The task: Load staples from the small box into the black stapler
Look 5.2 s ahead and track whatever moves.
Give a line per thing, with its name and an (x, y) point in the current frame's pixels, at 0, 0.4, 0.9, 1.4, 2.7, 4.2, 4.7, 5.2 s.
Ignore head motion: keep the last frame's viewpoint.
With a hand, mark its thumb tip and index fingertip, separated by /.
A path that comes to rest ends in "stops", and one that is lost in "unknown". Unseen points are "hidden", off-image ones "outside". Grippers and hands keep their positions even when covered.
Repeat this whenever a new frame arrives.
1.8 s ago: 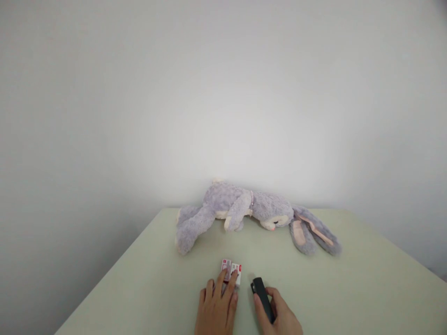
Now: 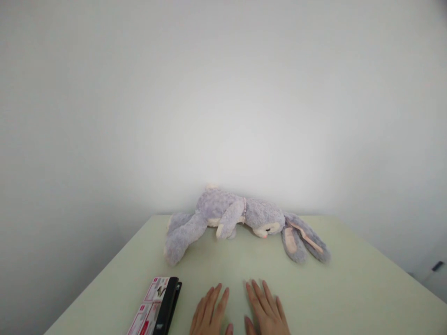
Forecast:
black stapler: (168, 306) (168, 306) (168, 306) (168, 306) (168, 306) (168, 306) (167, 306) (236, 306)
left hand: (222, 323)/(227, 295) (229, 323)/(229, 290) (230, 321)/(230, 290) (232, 322)/(231, 291) (232, 322)/(231, 291) (231, 321)/(230, 291) outside/(235, 326) outside/(228, 321)
right hand: (251, 316)/(245, 287) (247, 317)/(244, 289) (244, 317)/(245, 290) (243, 320)/(245, 290) (243, 320)/(244, 291) (244, 320)/(245, 291) (160, 305)/(180, 272) (237, 314)/(224, 296)

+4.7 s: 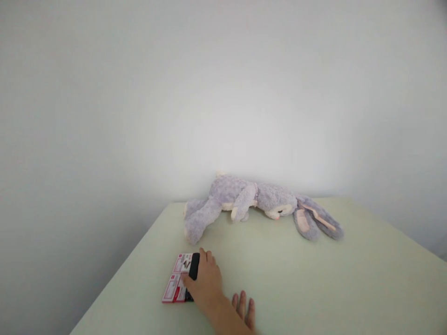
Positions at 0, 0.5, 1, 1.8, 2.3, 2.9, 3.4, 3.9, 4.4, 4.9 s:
black stapler: (193, 275) (254, 275) (252, 271) (270, 270) (270, 270) (270, 270) (270, 270) (270, 270) (281, 282) (281, 284)
red and white staple box with staple picture: (181, 288) (181, 288) (181, 288) (192, 291) (266, 302) (261, 300) (268, 301) (267, 304) (271, 308) (271, 308)
left hand: (252, 318)/(254, 292) (249, 316)/(247, 287) (253, 305)/(250, 281) (190, 299)/(189, 280) (251, 317)/(254, 294) (250, 315)/(254, 290) (252, 314)/(253, 289) (239, 287)/(241, 282) (262, 304)/(258, 286) (262, 306)/(257, 286)
right hand: (188, 274)/(201, 249) (256, 281)/(243, 267) (249, 276)/(244, 266) (294, 279)/(294, 268) (270, 296)/(275, 310) (266, 297)/(261, 301) (280, 296)/(278, 299) (269, 318)/(262, 294) (264, 289)/(258, 291) (270, 291)/(264, 280)

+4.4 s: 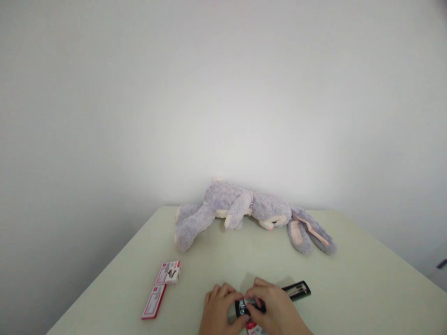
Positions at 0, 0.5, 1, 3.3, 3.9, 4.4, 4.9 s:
silver strip of staples: hidden hidden (250, 302) (257, 301) (250, 301) (248, 301) (252, 313)
left hand: (251, 323)/(248, 302) (251, 325)/(247, 302) (252, 320)/(248, 301) (252, 298)/(253, 302) (245, 295)/(245, 300) (243, 295)/(243, 303) (248, 305)/(246, 311)
right hand: (254, 306)/(248, 308) (261, 308)/(255, 296) unknown

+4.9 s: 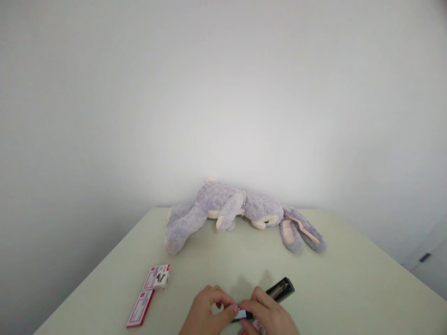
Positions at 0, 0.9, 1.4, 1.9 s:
left hand: (237, 306)/(235, 312) (232, 317)/(233, 311) (235, 328)/(236, 307) (239, 330)/(236, 307)
right hand: (248, 324)/(237, 312) (244, 316)/(235, 313) (248, 325)/(241, 312) (273, 294)/(272, 291)

